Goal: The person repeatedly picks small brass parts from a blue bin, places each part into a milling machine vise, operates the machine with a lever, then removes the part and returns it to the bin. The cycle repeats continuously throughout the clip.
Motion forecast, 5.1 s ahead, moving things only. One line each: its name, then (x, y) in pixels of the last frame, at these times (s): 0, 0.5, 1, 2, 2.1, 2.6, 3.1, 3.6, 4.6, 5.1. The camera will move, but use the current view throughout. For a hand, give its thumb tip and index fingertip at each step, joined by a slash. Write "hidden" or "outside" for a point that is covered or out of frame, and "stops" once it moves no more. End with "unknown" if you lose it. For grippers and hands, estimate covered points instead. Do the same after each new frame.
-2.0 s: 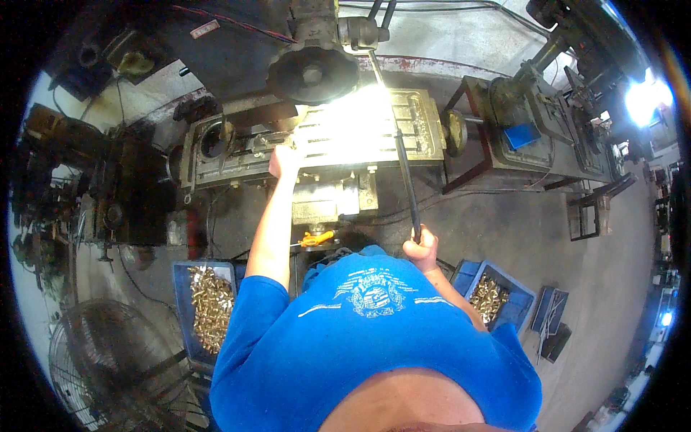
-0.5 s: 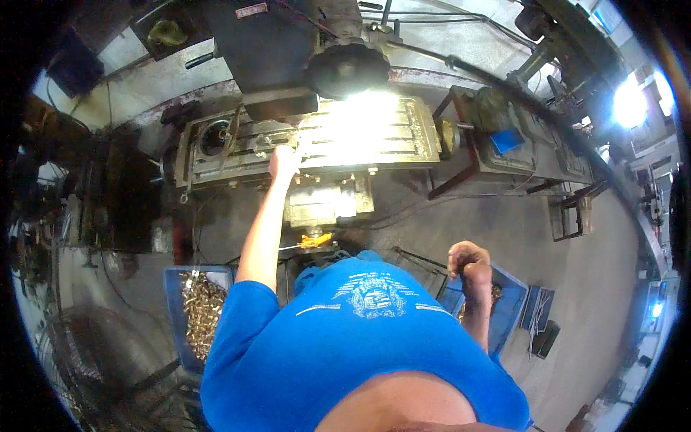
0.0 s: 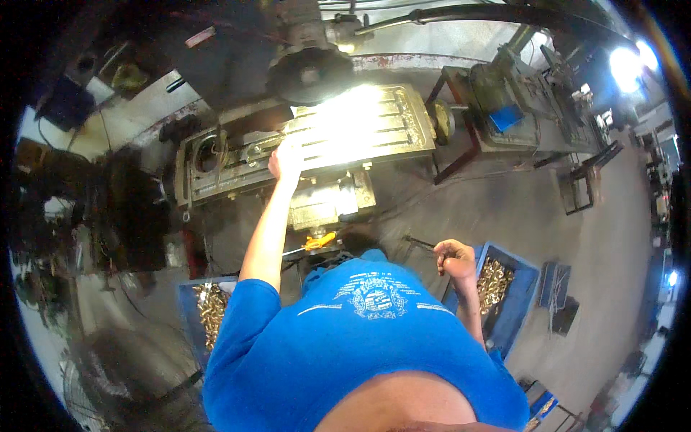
orange-handled screwdriver: (314, 244) (314, 244) (314, 244) (319, 238) (327, 235) (362, 250) (347, 194) (349, 216) (321, 236) (318, 241)
small brass fitting: (290, 144) (359, 165) (403, 217) hidden hidden hidden hidden hidden hidden hidden
left hand: (298, 143)/(293, 145) (362, 169)/(359, 165) (398, 222)/(396, 216) (309, 242)/(300, 238) (311, 239)/(304, 233) (350, 256)/(345, 246) (314, 236)/(318, 230) (306, 234)/(303, 218) (311, 240)/(309, 236) (305, 243)/(302, 240)
right hand: (447, 263)/(437, 251) (429, 255)/(424, 246) (398, 234)/(392, 220) (429, 241)/(435, 228) (398, 242)/(400, 223) (381, 263)/(369, 255) (372, 217)/(375, 205) (367, 231)/(365, 223) (394, 249)/(386, 237) (390, 242)/(381, 234)

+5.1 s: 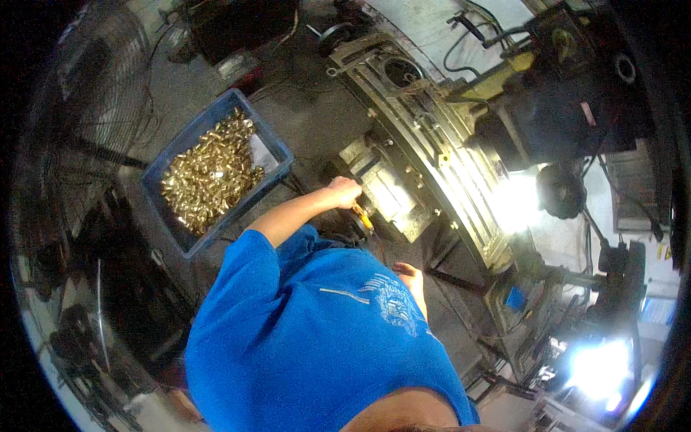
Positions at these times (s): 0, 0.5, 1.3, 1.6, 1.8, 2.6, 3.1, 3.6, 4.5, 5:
long black machine feed lever: (605, 248) (605, 248) (605, 248) (605, 248) (605, 248) (605, 248) (605, 248) (605, 248) (499, 278) (493, 271)
small brass fitting: hidden hidden (243, 119) (372, 176) (412, 216) (440, 151) (443, 148) (439, 156) stops
left hand: (351, 202)/(350, 197) (239, 128)/(236, 126) (252, 120)/(248, 118) (366, 179)/(370, 172) (404, 221)/(413, 219) (438, 160)/(435, 154) (447, 162)/(440, 155) (449, 165)/(426, 159) (447, 161)/(426, 157) (446, 161)/(426, 155)
right hand: (396, 276)/(395, 263) (401, 280)/(401, 268) (403, 285)/(401, 271) (398, 236)/(403, 208) (409, 241)/(411, 207) (413, 293)/(416, 276) (449, 301)/(458, 285) unknown

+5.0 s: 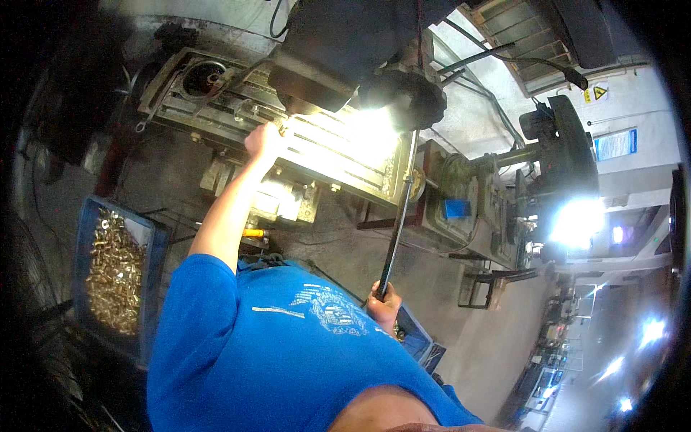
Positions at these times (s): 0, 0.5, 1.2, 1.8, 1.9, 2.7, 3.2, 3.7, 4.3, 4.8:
long black machine feed lever: (402, 211) (381, 205) (356, 197) (355, 196) stops
left hand: (293, 131)/(272, 137) (290, 129)/(268, 136) stops
right hand: (370, 299)/(374, 288) (362, 292)/(364, 286) (356, 288)/(359, 287) (354, 282)/(355, 280) (354, 282)/(355, 280) (352, 278)/(354, 276) (350, 276)/(351, 275) stops

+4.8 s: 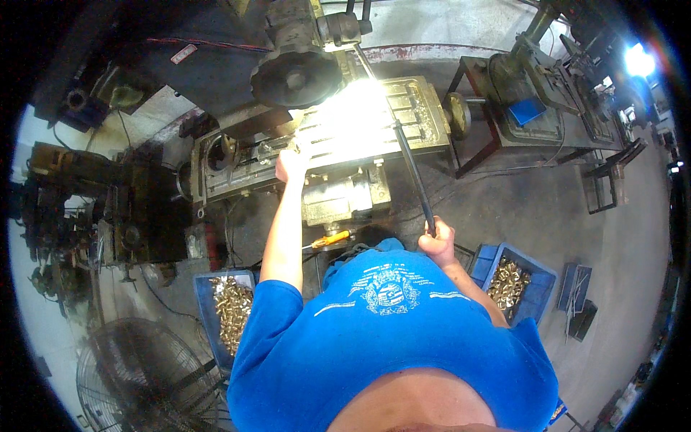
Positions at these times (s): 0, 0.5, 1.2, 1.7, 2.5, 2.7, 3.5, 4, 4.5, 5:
long black machine feed lever: (407, 153) (407, 153) (407, 153) (406, 153) (407, 153) (407, 152) (406, 154) (407, 153) (406, 154) (411, 171)
right hand: (423, 237)/(429, 232) (424, 235)/(427, 232) (423, 236)/(428, 232) (422, 235)/(428, 230) (422, 233)/(427, 230) (422, 233)/(426, 230) (424, 230)/(427, 229) (422, 230)/(426, 227) (420, 225)/(425, 223) (465, 268)/(459, 261)

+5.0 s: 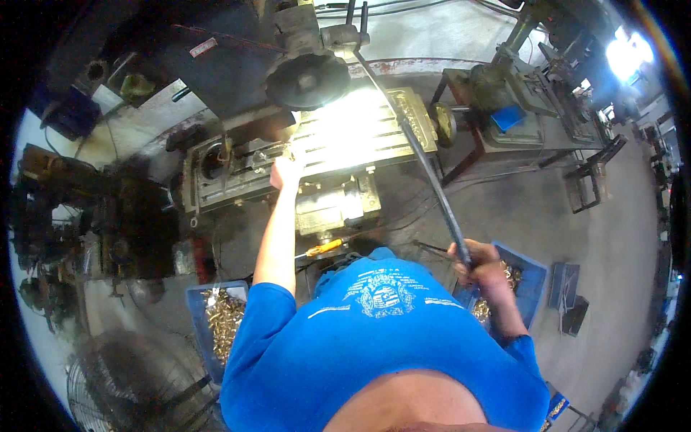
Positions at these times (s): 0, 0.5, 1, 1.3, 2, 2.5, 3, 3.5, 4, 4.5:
long black machine feed lever: (421, 157) (486, 2) stops
orange-handled screwdriver: (318, 249) (318, 249) (318, 249) (318, 249) (318, 249) (321, 245) (324, 245) (350, 247) (358, 205) (330, 174)
small brass fitting: (290, 154) (294, 157) (298, 150) (378, 195) (437, 236) (494, 259) hidden hidden hidden hidden
left hand: (303, 149)/(292, 167) (302, 156)/(296, 167) (314, 152)/(308, 155) (376, 197)/(370, 196) (357, 224)/(352, 215) (312, 248)/(303, 240) (316, 246)/(304, 243) (341, 246)/(335, 243) (320, 251)/(317, 248) (310, 251)/(311, 243)
right hand: (464, 260)/(457, 255) (489, 257)/(466, 247) (465, 267)/(452, 247) (431, 251)/(424, 240) (437, 244)/(435, 236) (485, 261)/(495, 255) (380, 243)/(376, 230) (367, 258)/(367, 255) (383, 231)/(385, 221) (355, 196)/(358, 191)

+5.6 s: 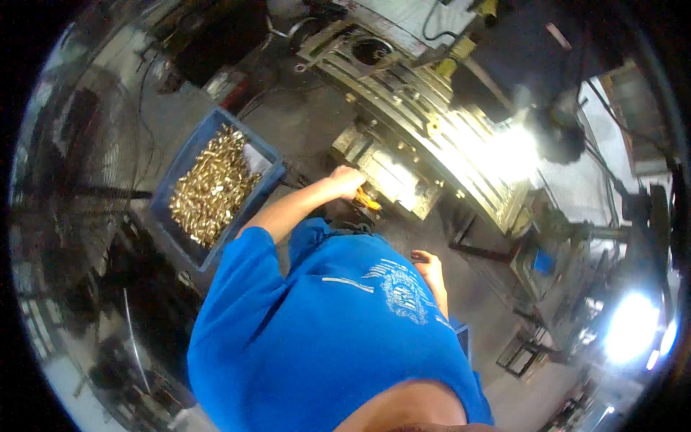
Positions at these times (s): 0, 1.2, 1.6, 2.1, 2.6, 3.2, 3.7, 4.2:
small brass fitting: hidden hidden (253, 138) (409, 186) (417, 201) (434, 119) (433, 117) (435, 127)
left hand: (353, 192)/(355, 185) (240, 145)/(239, 139) (254, 139)/(254, 136) (408, 192)/(413, 180) (420, 204)/(424, 197) (434, 127)/(432, 127) (439, 129)/(428, 124) (436, 127)/(414, 125)
right hand: (414, 266)/(414, 252) (414, 270)/(416, 258) (417, 256)/(413, 239) (414, 224)/(414, 175) (417, 227)/(424, 192) (431, 278)/(432, 260) (471, 284)/(476, 263) unknown

